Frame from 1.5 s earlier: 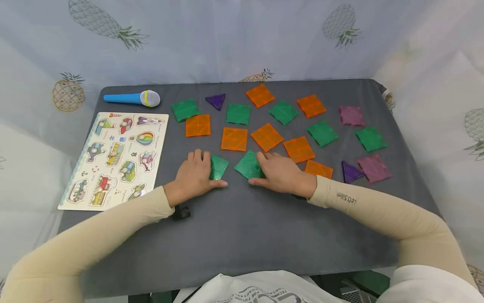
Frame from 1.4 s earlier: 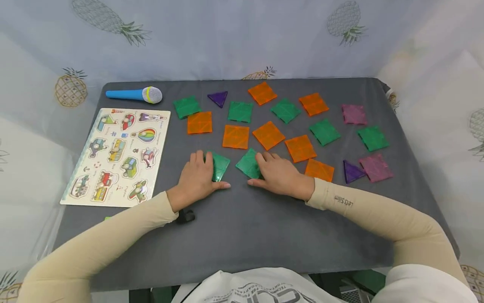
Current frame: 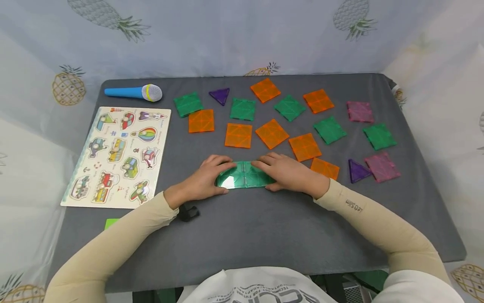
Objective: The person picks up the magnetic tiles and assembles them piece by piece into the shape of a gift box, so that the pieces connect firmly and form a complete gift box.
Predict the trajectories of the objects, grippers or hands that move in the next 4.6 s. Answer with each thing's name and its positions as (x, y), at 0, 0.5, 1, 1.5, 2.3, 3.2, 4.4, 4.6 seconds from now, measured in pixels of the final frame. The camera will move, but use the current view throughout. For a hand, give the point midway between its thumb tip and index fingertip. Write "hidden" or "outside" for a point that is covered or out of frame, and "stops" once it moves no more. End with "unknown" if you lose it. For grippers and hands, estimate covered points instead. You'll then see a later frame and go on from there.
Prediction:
green square magnetic tile: (231, 174) (230, 176) (230, 176) (230, 176) (231, 165) (232, 161) stops
green square magnetic tile: (258, 174) (257, 174) (257, 174) (257, 174) hidden (258, 160) stops
orange square magnetic tile: (238, 136) (238, 136) (237, 137) (226, 151) (231, 141) stops
orange square magnetic tile: (272, 134) (272, 134) (268, 133) (252, 146) hidden (255, 136) stops
orange square magnetic tile: (201, 121) (201, 121) (201, 121) (201, 121) (201, 121) (201, 132) (231, 196) (235, 190)
orange square magnetic tile: (305, 147) (305, 147) (305, 147) (305, 147) (305, 147) (300, 146) (259, 190) (259, 187)
left hand: (232, 179) (237, 150) (236, 137) (224, 153) (230, 145) (205, 136) (231, 200) (237, 198)
right hand: (258, 177) (266, 145) (266, 139) (250, 148) unknown

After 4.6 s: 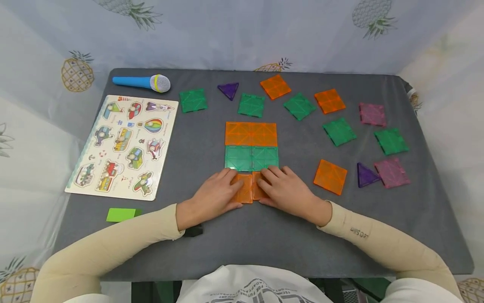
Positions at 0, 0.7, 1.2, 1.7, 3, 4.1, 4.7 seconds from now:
green square magnetic tile: (193, 100) (193, 100) (197, 100) (206, 135) (216, 155) stops
green square magnetic tile: (340, 131) (340, 131) (336, 128) (304, 143) (290, 156) stops
orange square magnetic tile: (330, 177) (330, 177) (330, 177) (330, 177) (330, 177) (295, 175) (307, 166)
left hand: (242, 196) (230, 152) (195, 98) (205, 133) (224, 156) (223, 155) (269, 97)
right hand: (259, 192) (287, 148) (333, 124) (301, 142) (287, 156) (294, 190) (286, 191)

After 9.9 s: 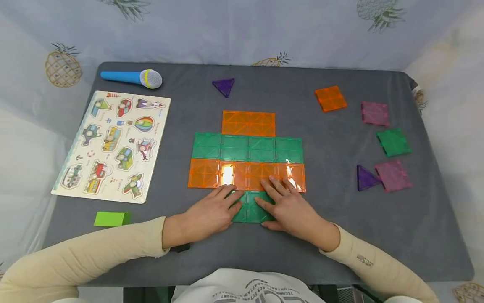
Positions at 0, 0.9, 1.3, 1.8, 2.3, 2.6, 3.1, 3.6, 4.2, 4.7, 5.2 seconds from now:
green square magnetic tile: (206, 146) (206, 146) (206, 146) (206, 146) (206, 146) (206, 146) (206, 146) (206, 146) (210, 141) (218, 139) (215, 135)
orange square magnetic tile: (203, 173) (203, 173) (203, 173) (203, 173) (203, 173) (203, 173) (203, 173) (202, 174) (206, 170) (216, 169) (216, 169)
orange square magnetic tile: (330, 98) (327, 97) (328, 99) (326, 124) (316, 134) stops
pink square magnetic tile: (375, 114) (375, 114) (375, 114) (375, 114) (373, 112) (350, 113) stops
left hand: (237, 213) (239, 214) (240, 213) (239, 213) (239, 214) (231, 192) (197, 164) (188, 159) (199, 159) (216, 160) (222, 167)
right hand: (259, 215) (328, 98) (330, 97) (329, 121) (362, 108) (340, 110) (254, 115) (238, 117) (237, 116) (240, 141) (284, 150)

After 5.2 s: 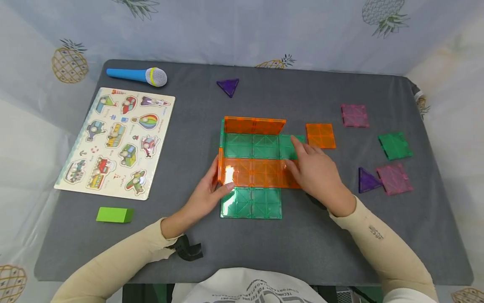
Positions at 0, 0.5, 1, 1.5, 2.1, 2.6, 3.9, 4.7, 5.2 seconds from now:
green square magnetic tile: (290, 146) (290, 146) (282, 138) (285, 136) stops
orange square magnetic tile: (290, 175) (286, 173) (280, 165) (287, 158) stops
orange square magnetic tile: (220, 167) (217, 163) (217, 162) (217, 160) (217, 159) (218, 159) (223, 155) stops
green square magnetic tile: (266, 204) (266, 204) (266, 204) (266, 204) (259, 194) (260, 177) (271, 176) stops
green square magnetic tile: (236, 202) (236, 202) (236, 202) (236, 202) (231, 193) (234, 177) (238, 174) stops
orange square magnetic tile: (321, 136) (321, 136) (321, 136) (321, 136) (321, 136) (321, 136) (268, 107) (235, 125) (240, 122)
left hand: (225, 166) (224, 166) (224, 164) (225, 163) (219, 157) (211, 153) (215, 156) (218, 156) (225, 165)
right hand: (287, 150) (290, 160) (282, 156) (243, 220) (244, 208) (252, 177) (273, 116) (241, 129) (349, 103)

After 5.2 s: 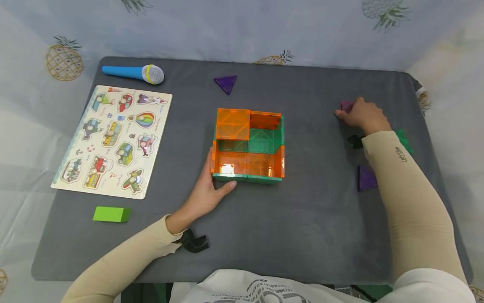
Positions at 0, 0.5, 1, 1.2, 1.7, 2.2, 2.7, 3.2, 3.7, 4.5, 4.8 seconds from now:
pink square magnetic tile: (349, 108) (327, 100) (271, 119) stops
green square magnetic tile: (404, 141) (404, 141) (404, 141) (404, 141) (404, 141) (391, 137) (379, 128) (258, 144) (234, 154) stops
right hand: (349, 100) (324, 96) (265, 122) (262, 125) (314, 104) (396, 132) (383, 120) (256, 149) (227, 158) (343, 128) (393, 151)

